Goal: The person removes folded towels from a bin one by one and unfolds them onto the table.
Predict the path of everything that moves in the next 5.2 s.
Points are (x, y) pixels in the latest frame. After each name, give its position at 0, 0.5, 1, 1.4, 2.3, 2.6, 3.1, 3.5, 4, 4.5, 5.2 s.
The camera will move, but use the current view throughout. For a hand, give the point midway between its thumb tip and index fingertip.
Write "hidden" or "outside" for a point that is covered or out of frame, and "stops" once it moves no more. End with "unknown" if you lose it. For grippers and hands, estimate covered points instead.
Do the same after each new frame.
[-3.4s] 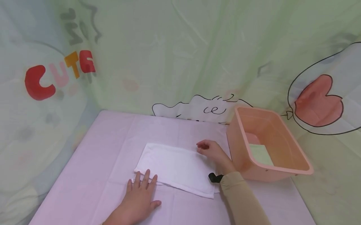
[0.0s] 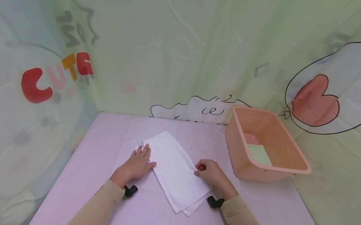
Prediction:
white towel: (173, 171) (172, 171) (169, 170) stops
right hand: (204, 171) (200, 175) (195, 179) (191, 181) (194, 175) (191, 163) (168, 152) (157, 154) (158, 156) (160, 154) (161, 152)

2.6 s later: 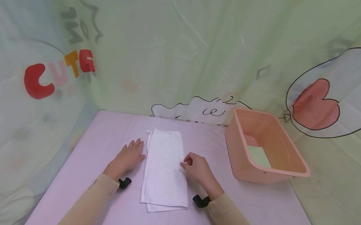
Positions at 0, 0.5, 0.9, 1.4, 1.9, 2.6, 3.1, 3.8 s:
left hand: (152, 148) (149, 162) (147, 168) unknown
right hand: (191, 164) (169, 151) (157, 153) (158, 155) (160, 153) (161, 152) (164, 150) (174, 146)

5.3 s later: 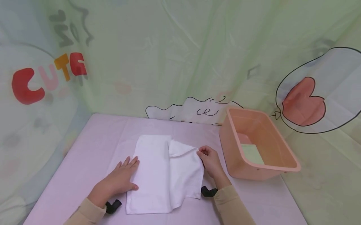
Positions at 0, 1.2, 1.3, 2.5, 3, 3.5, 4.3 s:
right hand: (206, 151) (215, 158) (215, 159) (195, 158) (187, 161) (193, 157) (205, 137)

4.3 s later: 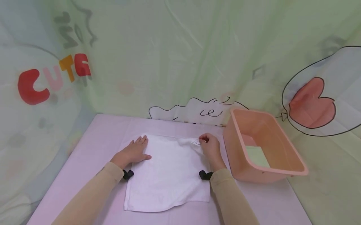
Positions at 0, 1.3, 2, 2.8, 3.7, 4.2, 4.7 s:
left hand: (158, 147) (165, 148) (182, 157) (181, 151) (172, 141) (171, 142) (178, 159)
right hand: (208, 139) (197, 141) (182, 156) (185, 151) unknown

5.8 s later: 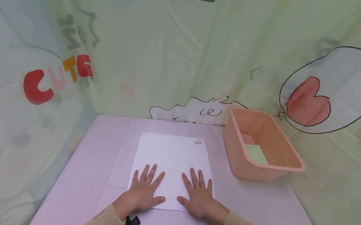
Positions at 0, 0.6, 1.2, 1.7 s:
right hand: (187, 185) (194, 192) (197, 197) (200, 195)

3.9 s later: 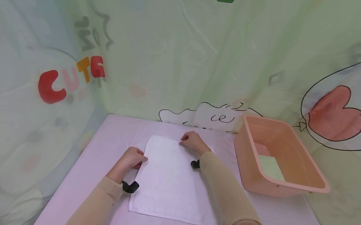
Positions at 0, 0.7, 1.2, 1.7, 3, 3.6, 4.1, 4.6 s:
white towel: (177, 177) (174, 177) (165, 176) (154, 175) (134, 173) (125, 172) (120, 171) (117, 171)
left hand: (154, 158) (150, 162) (140, 161) (129, 160) (107, 158) unknown
right hand: (189, 142) (187, 142) (180, 141) (172, 141) (161, 141) (154, 140) (148, 140) (144, 140)

